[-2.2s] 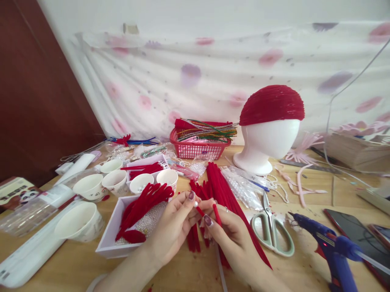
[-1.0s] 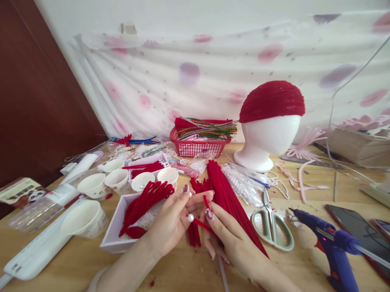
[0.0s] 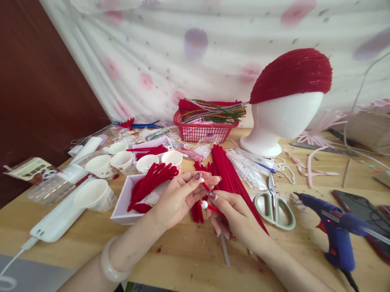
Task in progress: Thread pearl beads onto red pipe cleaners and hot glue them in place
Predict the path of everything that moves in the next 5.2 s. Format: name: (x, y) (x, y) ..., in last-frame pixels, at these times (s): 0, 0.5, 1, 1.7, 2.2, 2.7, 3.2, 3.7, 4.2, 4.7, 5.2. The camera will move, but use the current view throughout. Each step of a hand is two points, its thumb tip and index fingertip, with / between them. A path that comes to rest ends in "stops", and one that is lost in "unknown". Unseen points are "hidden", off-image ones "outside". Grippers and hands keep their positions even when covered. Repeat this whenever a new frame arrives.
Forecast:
short red pipe cleaners with pearl tips: (212, 204) (212, 201) (211, 193) (209, 195) (219, 194) (216, 193) (215, 192) (215, 192) (213, 191) (212, 191) (205, 208)
large white pearl bead: (204, 204) (201, 198) (202, 183) (200, 185) (211, 183) (208, 182) (207, 182) (207, 183) (206, 183) (206, 184) (194, 203)
large white pearl bead: (202, 180) (211, 186) (211, 180) (210, 184) (226, 182) (222, 181) (221, 181) (220, 180) (218, 181) (215, 180) (203, 190)
left hand: (207, 175)/(208, 177) (205, 172)/(207, 172) (189, 160)/(188, 155) (190, 155)/(189, 151) (209, 174)/(210, 176) (205, 178)/(211, 179) (207, 178)/(212, 177) (208, 177)/(213, 180) (208, 179)/(215, 181) (210, 181)/(214, 182) (201, 178)/(198, 168)
right hand: (206, 191)/(209, 217) (210, 190)/(208, 207) (209, 194)/(206, 204) (208, 196)/(202, 205) (217, 191)/(213, 205) (213, 188)/(212, 206) (212, 189)/(213, 206) (211, 189)/(213, 206) (207, 190)/(208, 202) (206, 188)/(207, 203) (202, 198)/(198, 219)

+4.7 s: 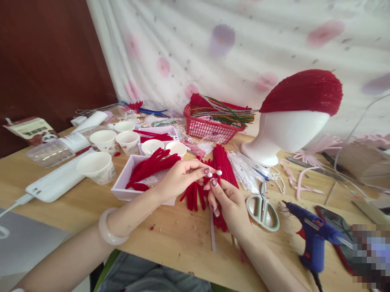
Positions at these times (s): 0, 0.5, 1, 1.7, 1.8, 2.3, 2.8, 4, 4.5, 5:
short red pipe cleaners with pearl tips: (214, 182) (206, 195) (208, 197) (208, 196) (208, 196) stops
large white pearl bead: (210, 174) (196, 189) (198, 189) stops
large white pearl bead: (219, 173) (206, 179) (208, 179) stops
left hand: (215, 172)/(218, 174) (205, 169)/(204, 159) (209, 163)/(202, 171) (212, 169)/(206, 171) (211, 169)/(206, 171) (212, 170)/(207, 170) (214, 172)/(209, 171) (209, 174)/(214, 162) stops
right hand: (211, 178)/(206, 192) (206, 185)/(197, 204) (207, 187)/(196, 207) (207, 186)/(197, 206) (207, 186)/(197, 206) (207, 185)/(198, 206) (207, 185)/(198, 206) (208, 184)/(203, 204) stops

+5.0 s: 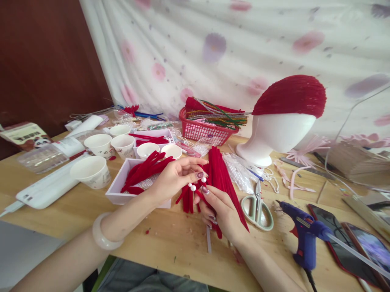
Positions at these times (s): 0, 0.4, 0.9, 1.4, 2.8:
short red pipe cleaners with pearl tips: (202, 195) (207, 185) (211, 185) (210, 185) (209, 178)
large white pearl bead: (193, 188) (200, 177) hidden hidden (204, 172)
large white pearl bead: (204, 179) (210, 174) (214, 177) (213, 177) (212, 170)
left hand: (206, 176)/(208, 164) (204, 164)/(204, 169) (208, 178)/(207, 174) (209, 178)/(212, 177) (167, 170)/(161, 168)
right hand: (202, 186)/(196, 204) (205, 183)/(198, 194) (206, 183)/(202, 194) (206, 183)/(201, 194) (205, 178)/(199, 185)

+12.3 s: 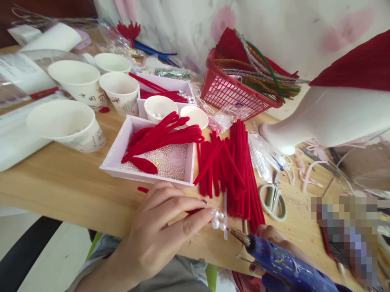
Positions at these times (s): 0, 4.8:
blue hot glue gun: (282, 264) (330, 201)
left hand: (198, 211)/(215, 212) (205, 194)/(193, 212)

